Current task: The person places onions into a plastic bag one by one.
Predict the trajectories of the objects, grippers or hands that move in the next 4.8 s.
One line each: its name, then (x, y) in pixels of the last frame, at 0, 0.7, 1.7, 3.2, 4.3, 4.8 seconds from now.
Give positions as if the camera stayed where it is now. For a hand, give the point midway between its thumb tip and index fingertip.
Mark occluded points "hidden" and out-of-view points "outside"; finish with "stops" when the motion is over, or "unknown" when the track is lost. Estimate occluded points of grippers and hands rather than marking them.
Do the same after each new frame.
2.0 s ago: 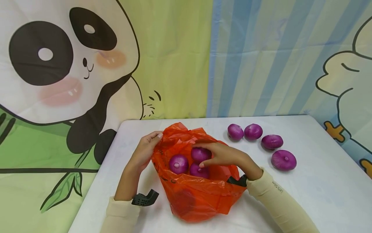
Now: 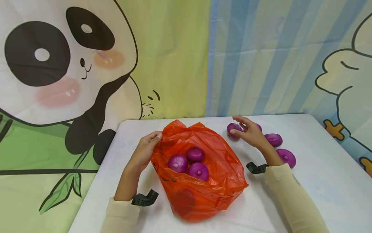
purple onion: (234, 131) (234, 131) (234, 131) (224, 118) (203, 135) (198, 152)
right hand: (231, 124) (232, 125) (231, 129) (224, 116) (203, 134) (195, 149)

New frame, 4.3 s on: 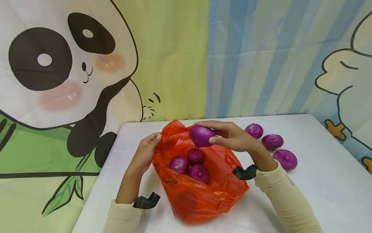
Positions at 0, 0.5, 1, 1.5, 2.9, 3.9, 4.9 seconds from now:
purple onion: (202, 136) (198, 153) (199, 155) (214, 166) stops
right hand: (203, 135) (195, 150) (194, 155) (196, 157) (225, 144) (261, 141) (284, 147)

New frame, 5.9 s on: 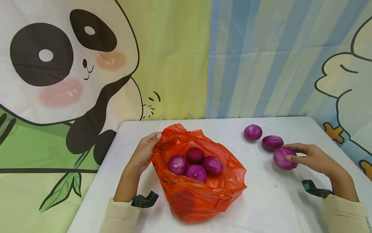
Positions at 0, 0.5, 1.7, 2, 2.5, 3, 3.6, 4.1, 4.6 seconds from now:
large purple onion: (285, 159) (279, 152) (249, 142) (237, 140) (213, 145) (200, 158) (197, 160) stops
right hand: (285, 153) (279, 148) (251, 138) (239, 137) (212, 141) (199, 153) (195, 155) (191, 153) (191, 154)

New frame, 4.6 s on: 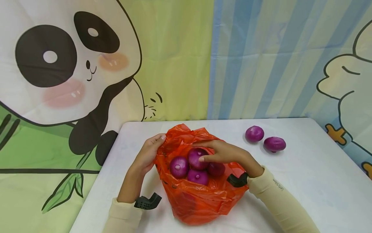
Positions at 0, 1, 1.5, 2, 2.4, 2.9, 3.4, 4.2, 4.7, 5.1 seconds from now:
purple onion: (274, 144) (274, 144) (274, 144) (274, 144) (274, 144) (274, 144) (274, 143) (275, 138) (273, 133) (266, 131)
right hand: (193, 155) (215, 146) (230, 141) (257, 134) (279, 130) (274, 139) (272, 140) (272, 135) (269, 132) (262, 130)

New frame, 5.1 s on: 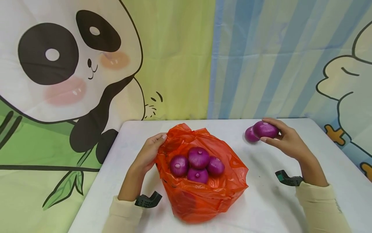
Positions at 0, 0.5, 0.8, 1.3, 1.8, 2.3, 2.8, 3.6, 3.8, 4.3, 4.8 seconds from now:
purple onion: (266, 130) (252, 123) (243, 122) (216, 132) (194, 152) (191, 159) (175, 173) stops
right hand: (262, 130) (249, 124) (241, 124) (213, 135) (189, 154) (185, 161) (188, 153) (213, 145) (220, 140) (236, 137) (262, 122)

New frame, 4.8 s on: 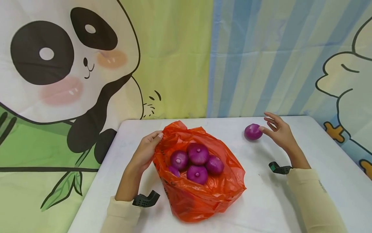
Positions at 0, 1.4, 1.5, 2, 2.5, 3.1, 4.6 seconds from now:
purple onion: (253, 132) (253, 134) (253, 134) (251, 132) (247, 128) (241, 125) (185, 159)
right hand: (261, 121) (251, 133) (250, 134) (248, 132) (244, 129) (238, 127) (186, 160)

